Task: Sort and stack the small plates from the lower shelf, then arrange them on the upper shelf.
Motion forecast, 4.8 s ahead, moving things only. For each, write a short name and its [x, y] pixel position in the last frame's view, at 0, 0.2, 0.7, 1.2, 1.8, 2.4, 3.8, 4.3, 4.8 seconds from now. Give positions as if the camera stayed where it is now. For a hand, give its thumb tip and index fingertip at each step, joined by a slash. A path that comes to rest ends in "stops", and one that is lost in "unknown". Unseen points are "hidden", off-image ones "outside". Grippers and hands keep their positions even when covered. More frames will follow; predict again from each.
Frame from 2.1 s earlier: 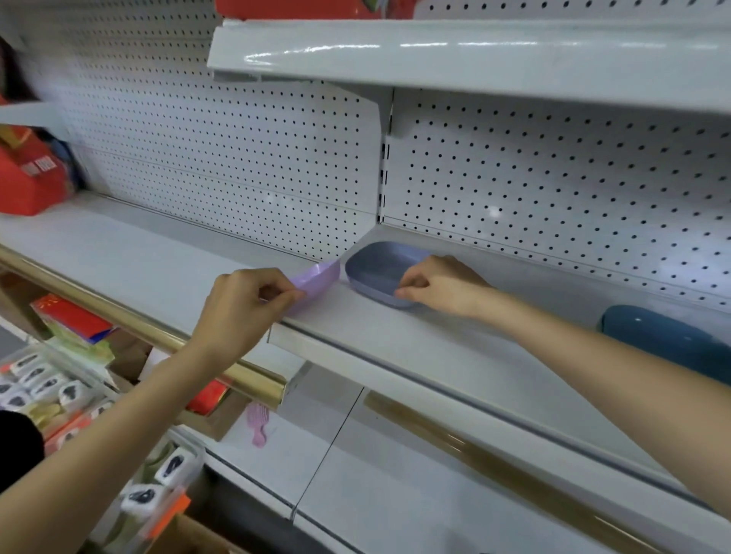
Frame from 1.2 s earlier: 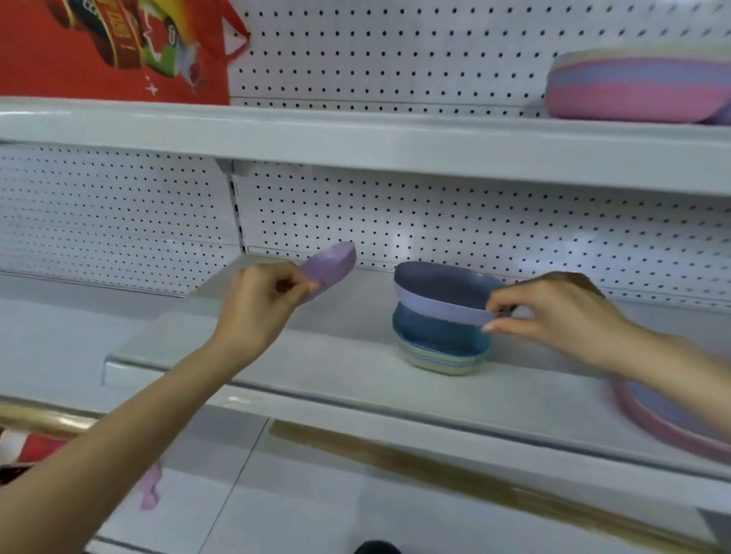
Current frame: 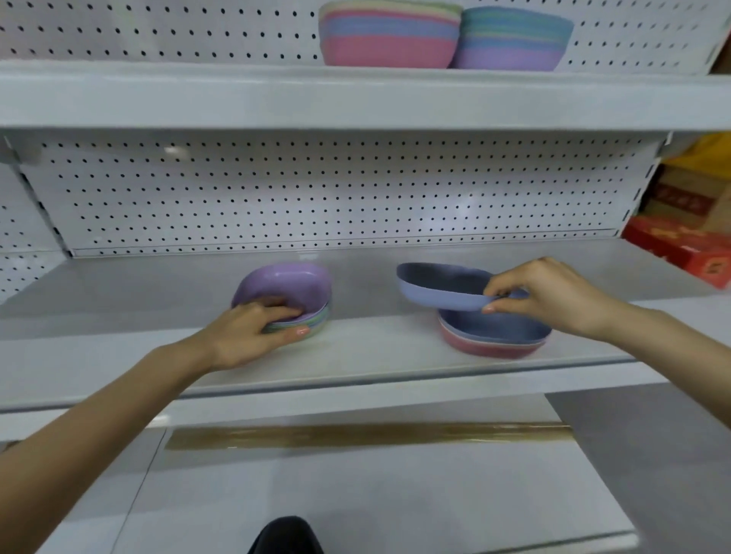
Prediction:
small purple plate: [284, 290] [303, 290] [350, 292] [345, 294] stops
blue oval plate: [452, 287] [479, 288] [490, 306] [489, 305] [495, 307] [504, 313] outside outside outside
stack of blue, cream and pink oval plates: [493, 334] [493, 334] [493, 334] [493, 334] [492, 343] [498, 352] outside outside outside
left hand: [307, 331]/[309, 310] [331, 335]/[327, 308] [384, 305]/[371, 293] [383, 313]/[374, 303] [465, 286]/[445, 286] [496, 364]/[460, 289] outside outside outside
right hand: [484, 310]/[486, 312] [510, 315]/[513, 319] [496, 326]/[480, 299] [479, 346]/[464, 329] [529, 305]/[528, 294] [534, 363]/[539, 305] outside outside outside

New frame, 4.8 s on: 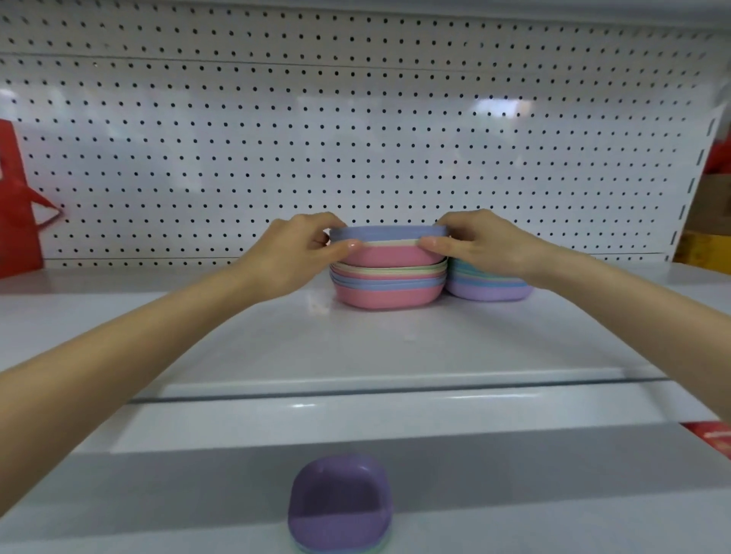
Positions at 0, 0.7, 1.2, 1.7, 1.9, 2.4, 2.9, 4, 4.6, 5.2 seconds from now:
small purple plate: [339, 501] [339, 501] [339, 501] [339, 501] [339, 501] [339, 501] [341, 503] outside outside [636, 220]
stack of small teal and green plates: outside outside outside outside outside outside outside outside outside [656, 301]
left hand: [356, 242]/[349, 242] [370, 272]/[368, 262] [362, 284]/[369, 244] [383, 432]/[407, 301] outside/[407, 432] outside/[349, 549] outside/[316, 487] outside outside [623, 276]/[553, 225]
right hand: [420, 241]/[439, 257] [408, 270]/[416, 271] [418, 284]/[407, 236] [469, 463]/[411, 310] outside/[424, 404] outside/[368, 553] outside/[356, 486] outside unknown

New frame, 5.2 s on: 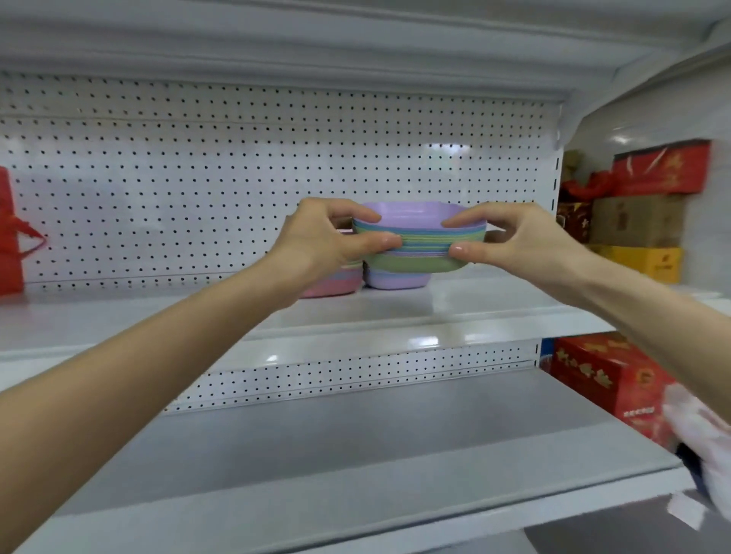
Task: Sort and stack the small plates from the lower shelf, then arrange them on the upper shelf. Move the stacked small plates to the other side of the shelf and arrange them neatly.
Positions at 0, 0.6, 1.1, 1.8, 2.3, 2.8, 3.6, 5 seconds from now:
small purple plate: [416, 215] [408, 198] [399, 241] [387, 242] [378, 241] [395, 241] [413, 215] [413, 215]
blue oval plate: [320, 249] [320, 249] [320, 249] [335, 246] [329, 247] [325, 244] [327, 209] [327, 209]
stack of small teal and green plates: [417, 250] [408, 218] [399, 253] [389, 255] [384, 256] [395, 269] [419, 275] [419, 275]
stack of blue, cream and pink oval plates: [319, 260] [319, 260] [319, 260] [339, 257] [336, 263] [340, 270] [322, 279] [322, 279]
stack of oval plates with pink base and green top: [336, 282] [336, 282] [336, 282] [321, 281] [320, 285] [327, 293] [323, 299] [323, 299]
stack of small teal plates with purple base: [396, 279] [396, 279] [396, 279] [396, 275] [394, 275] [407, 286] [421, 293] [421, 293]
left hand: [402, 239]/[384, 220] [400, 218]/[383, 220] [390, 230]/[382, 222] [347, 263]/[340, 262] [344, 271]/[342, 259] [343, 280]/[338, 258] [331, 50]/[324, 63] outside
right hand: [450, 253]/[437, 229] [425, 215]/[427, 209] [420, 245]/[419, 247] [390, 267]/[389, 261] [382, 275]/[371, 250] [400, 279]/[381, 253] [385, 23]/[332, 41] outside

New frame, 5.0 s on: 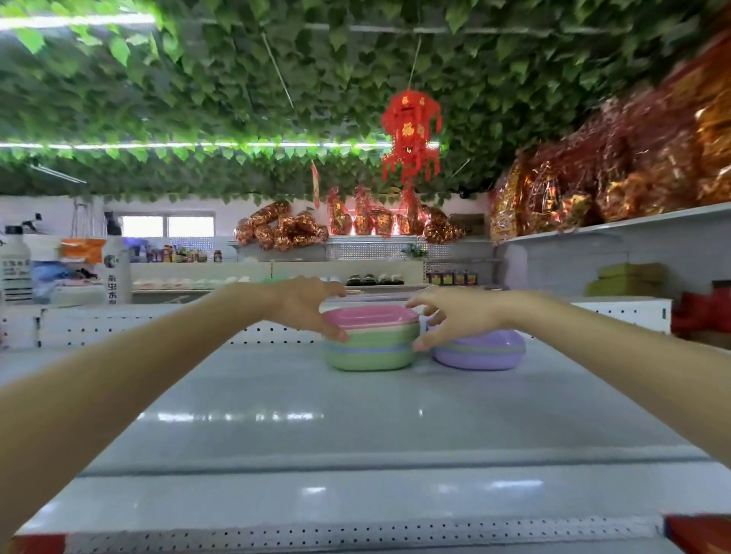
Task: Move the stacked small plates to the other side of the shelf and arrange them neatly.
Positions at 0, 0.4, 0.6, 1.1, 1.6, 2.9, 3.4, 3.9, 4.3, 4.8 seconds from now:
stack of green oval plates with pink top: [370, 337] [370, 338] [363, 339] [315, 366] outside outside outside outside outside outside
left hand: [349, 337]/[349, 292] [353, 359]/[353, 330] [347, 359]/[343, 343] [295, 397]/[293, 369] outside outside outside outside outside outside
right hand: [407, 345]/[400, 303] [390, 344]/[392, 315] [379, 351]/[387, 325] [337, 389]/[335, 359] outside outside outside outside outside outside

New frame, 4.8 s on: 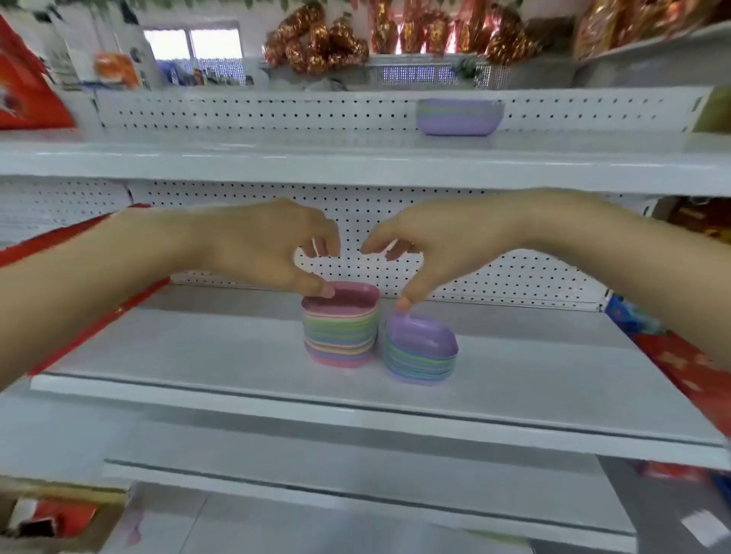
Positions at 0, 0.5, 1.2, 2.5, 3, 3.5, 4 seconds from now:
stack of small purple and green plates: [459, 117] [459, 117] [455, 109] [479, 116] [487, 103] [549, 184] [507, 325]
left hand: [340, 293]/[343, 259] [420, 97]/[420, 70] [439, 105]/[441, 105] [472, 120]/[455, 130] [478, 133]/[452, 107] [552, 242]/[504, 167] [496, 359]/[478, 320]
right hand: [390, 308]/[357, 248] [468, 92]/[452, 63] [484, 115]/[486, 121] [508, 123]/[505, 121] [517, 131]/[520, 132] [627, 229]/[576, 192] [544, 365]/[529, 333]

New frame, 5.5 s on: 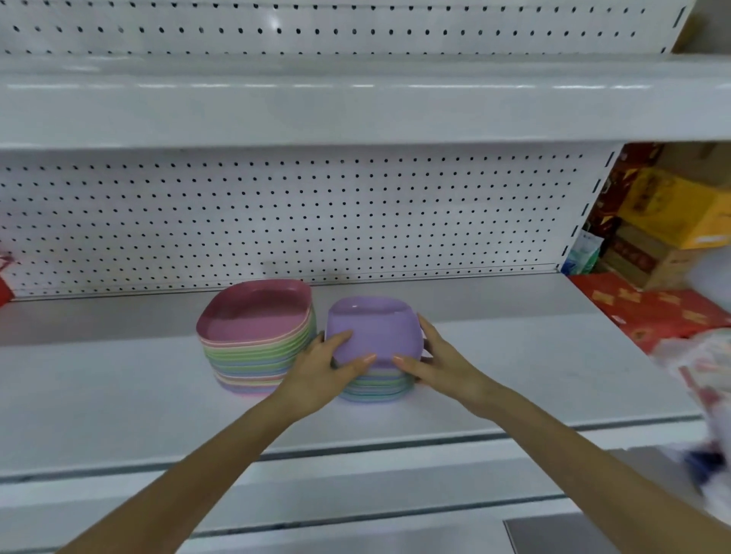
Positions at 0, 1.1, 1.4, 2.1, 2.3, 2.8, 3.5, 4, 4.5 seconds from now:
stack of small teal plates with purple base: [376, 393] [439, 407] [545, 433] outside outside outside outside outside outside
stack of small purple and green plates: [373, 338] [456, 354] [581, 376] outside outside outside outside outside outside
left hand: [368, 352]/[352, 325] [437, 400]/[431, 313] [554, 420]/[547, 329] outside outside outside outside outside outside
right hand: [390, 358]/[404, 310] [461, 404]/[510, 335] [589, 427]/[652, 375] outside outside outside outside outside outside

